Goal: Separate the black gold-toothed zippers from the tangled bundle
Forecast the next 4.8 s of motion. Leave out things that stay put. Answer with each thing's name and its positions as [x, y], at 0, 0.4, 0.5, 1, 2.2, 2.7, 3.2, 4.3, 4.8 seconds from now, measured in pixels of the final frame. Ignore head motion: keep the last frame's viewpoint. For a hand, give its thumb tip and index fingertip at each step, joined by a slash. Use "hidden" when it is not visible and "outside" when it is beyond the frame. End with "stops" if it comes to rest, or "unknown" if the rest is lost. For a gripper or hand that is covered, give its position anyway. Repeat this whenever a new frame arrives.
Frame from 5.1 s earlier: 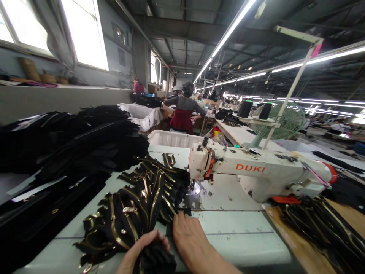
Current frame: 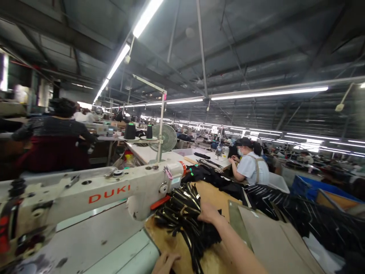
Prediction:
bunch of black gold-toothed zippers: [185, 215] [186, 215] [188, 212] [187, 216] outside stops
right hand: [197, 210]/[199, 205] [193, 209]/[194, 201] [195, 210]/[195, 201] [183, 228]/[183, 203] outside unknown

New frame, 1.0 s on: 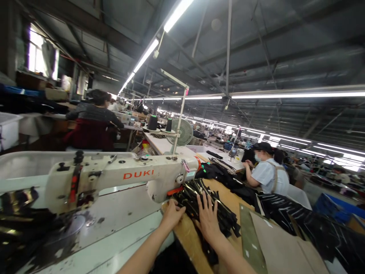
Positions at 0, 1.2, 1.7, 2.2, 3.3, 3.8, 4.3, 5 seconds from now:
bunch of black gold-toothed zippers: [202, 207] [39, 213] stops
bunch of black gold-toothed zippers: [20, 227] [20, 227] outside outside outside hidden hidden hidden
right hand: [194, 218]/[196, 195] outside outside outside outside outside outside [15, 271]/outside

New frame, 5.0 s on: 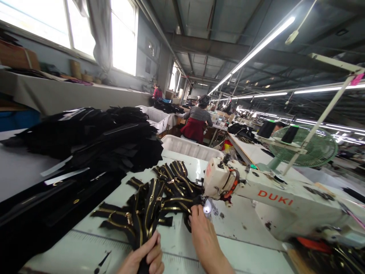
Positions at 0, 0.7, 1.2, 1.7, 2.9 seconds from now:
left hand: [164, 229]/[156, 241] [166, 230]/[148, 266] [163, 232]/[162, 228] [167, 231]/[165, 238] [171, 232]/[166, 228]
right hand: [195, 216]/[190, 214] [168, 254]/[165, 245] [192, 214]/[187, 208] [176, 233]/[175, 242] [190, 218]/[188, 216]

